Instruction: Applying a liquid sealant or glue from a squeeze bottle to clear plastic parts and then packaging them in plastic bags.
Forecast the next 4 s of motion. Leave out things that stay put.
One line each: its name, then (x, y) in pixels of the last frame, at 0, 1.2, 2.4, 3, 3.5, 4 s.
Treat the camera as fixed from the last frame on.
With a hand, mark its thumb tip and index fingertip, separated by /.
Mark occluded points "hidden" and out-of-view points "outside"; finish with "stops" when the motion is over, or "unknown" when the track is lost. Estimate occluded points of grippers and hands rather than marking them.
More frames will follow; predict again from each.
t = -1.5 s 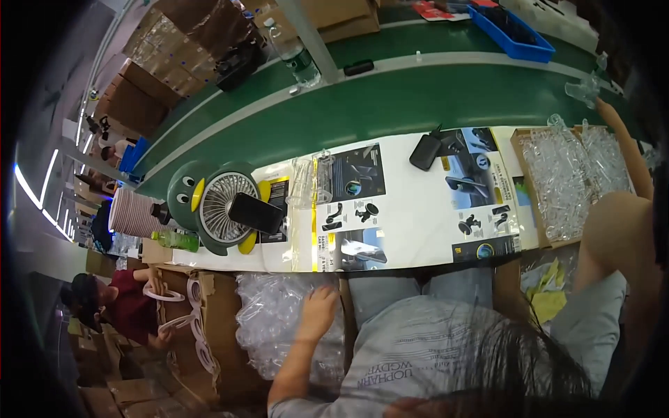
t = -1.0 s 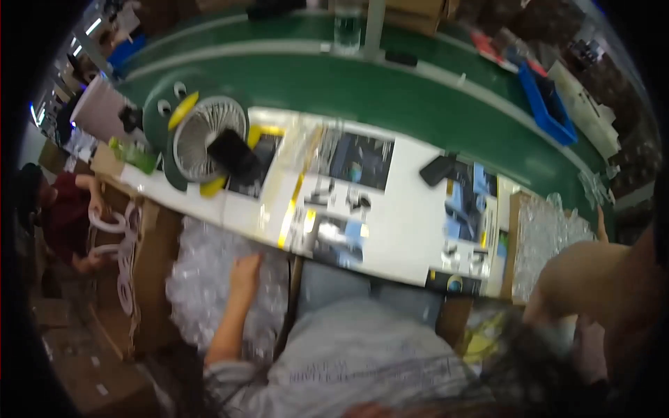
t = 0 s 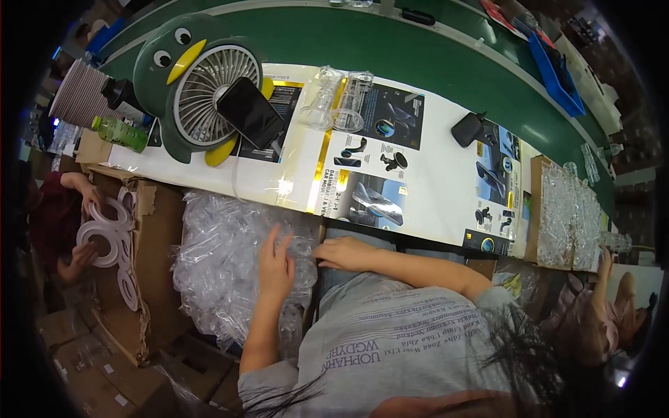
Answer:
thin black cable: (317, 261) (346, 284) (342, 306) (304, 296) hidden hidden
left hand: (286, 256)/(288, 234) (261, 278)/(260, 271) (244, 263)/(235, 255) (274, 266)/(266, 255) (316, 342)/(315, 337) (369, 276)/(372, 261)
right hand: (326, 265)/(313, 258) (354, 277)/(349, 276) (344, 306)/(338, 306) (459, 284)/(447, 279) unknown

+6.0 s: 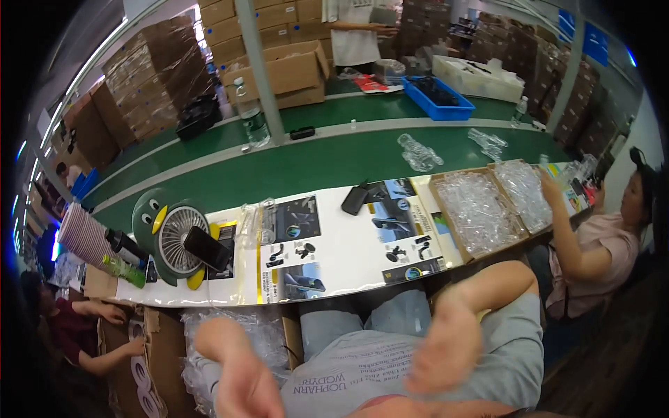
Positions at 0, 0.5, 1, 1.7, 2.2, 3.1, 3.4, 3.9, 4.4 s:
black squeeze bottle: (355, 200) (377, 207) (383, 141) (432, 142) (422, 145) (421, 145) (424, 144) stops
clear plastic part with round flange: (268, 222) (289, 211) (324, 176) (343, 155) (349, 162) stops
left hand: (285, 415)/outside (278, 217)/(288, 211) (324, 193)/(324, 176) (357, 163)/(349, 143) (357, 163)/(352, 141) (358, 164)/(355, 143) stops
right hand: (428, 362)/(425, 363) (387, 206)/(371, 198) (385, 160)/(386, 137) (436, 138)/(437, 130) (425, 144)/(426, 132) stops

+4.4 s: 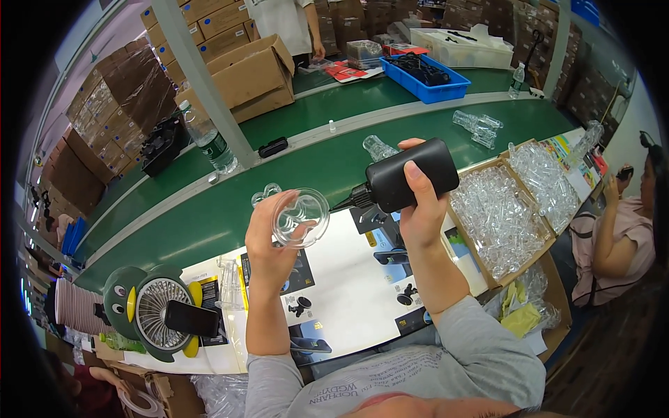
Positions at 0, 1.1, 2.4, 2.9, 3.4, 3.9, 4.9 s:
black squeeze bottle: (408, 177) (412, 174) (417, 174) (417, 175) (415, 179) (411, 184) (399, 199)
clear plastic part with round flange: (300, 217) (300, 215) (301, 243) (305, 251) (310, 257) (315, 266) (323, 276)
left hand: (312, 222)/(291, 197) (292, 223)/(279, 195) (291, 237)/(300, 214) (294, 243)/(307, 224) (300, 248)/(314, 233) (305, 256)/(321, 243) (313, 266)/(323, 259)
right hand: (408, 167)/(408, 144) (406, 165)/(407, 143) (405, 166)/(397, 146) (404, 167)/(395, 148) (400, 170)/(391, 149) (394, 177)/(385, 156) (378, 203)/(369, 174)

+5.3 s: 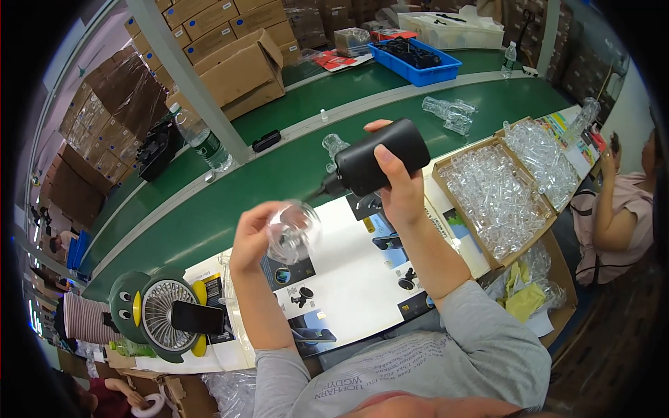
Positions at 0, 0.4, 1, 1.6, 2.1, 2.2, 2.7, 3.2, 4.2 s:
black squeeze bottle: (378, 159) (318, 217) (309, 233) (299, 253) stops
clear plastic part with round flange: (293, 232) (262, 228) (297, 234) (347, 149) (314, 235) (305, 272) (312, 261) (318, 273) (319, 263)
large clear rocket-shaped plastic body: (337, 149) (337, 149) (337, 149) (327, 166) (282, 216) (276, 241) (241, 258) (257, 261) (254, 263)
left hand: (280, 227)/(292, 210) (246, 222)/(250, 207) (299, 239)/(286, 224) (273, 232)/(272, 225) (264, 232)/(279, 220) (255, 231)/(275, 220) (205, 252)/(217, 236) (213, 249)/(229, 229) (240, 244)/(235, 226)
right hand: (375, 150)/(369, 126) (326, 221)/(306, 213) (308, 255)/(305, 210) (341, 147)/(334, 152) (326, 248)/(319, 224) (330, 268)/(313, 251) (327, 273)/(326, 253) (322, 280)/(318, 265) (335, 281)/(326, 251)

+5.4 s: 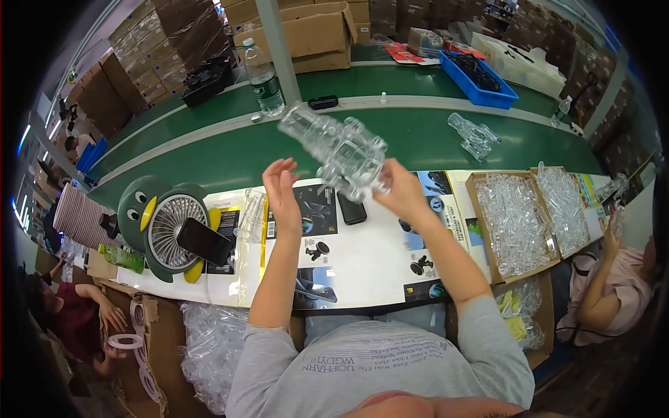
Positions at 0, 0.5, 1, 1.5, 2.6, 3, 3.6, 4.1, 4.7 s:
black squeeze bottle: (352, 208) (352, 208) (352, 208) (349, 203) (397, 179) (395, 185) (403, 185) (398, 193) (397, 192)
clear plastic part with round flange: (373, 180) (391, 141) (383, 137) stops
clear plastic part with round flange: (251, 216) (253, 203) (292, 220) (311, 220) (310, 192) (314, 197) (313, 194) (323, 199) (326, 201)
large clear rocket-shaped plastic body: (337, 149) (353, 142) (339, 134) stops
left hand: (288, 172)/(284, 161) (276, 213)/(258, 198) (290, 215)/(300, 196) (301, 227)/(305, 199) (323, 205)/(309, 181) (327, 208)/(313, 184) (323, 204)/(306, 181) (335, 207)/(322, 187) (336, 210)/(322, 191)
right hand: (376, 191)/(384, 168) (403, 154)/(398, 135) (386, 163)/(364, 155) (354, 206)/(342, 206) (402, 173)/(402, 170) (400, 176)/(397, 169) (406, 174)/(399, 169) (397, 187)/(397, 174) unknown

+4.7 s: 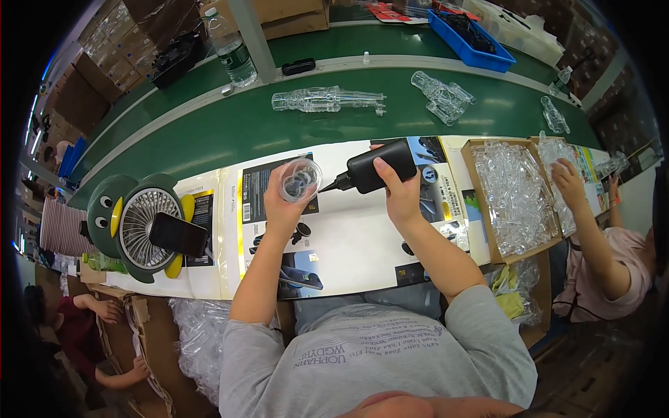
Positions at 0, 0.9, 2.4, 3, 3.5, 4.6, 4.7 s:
clear plastic part with round flange: (300, 180) (301, 182) (307, 179) (309, 178) (307, 184) (313, 192) (313, 193)
left hand: (315, 186)/(298, 165) (314, 188)/(295, 165) (305, 190)/(298, 164) (297, 186)/(293, 165) (297, 187)/(299, 168) (301, 191)/(308, 177) (300, 192)/(307, 177)

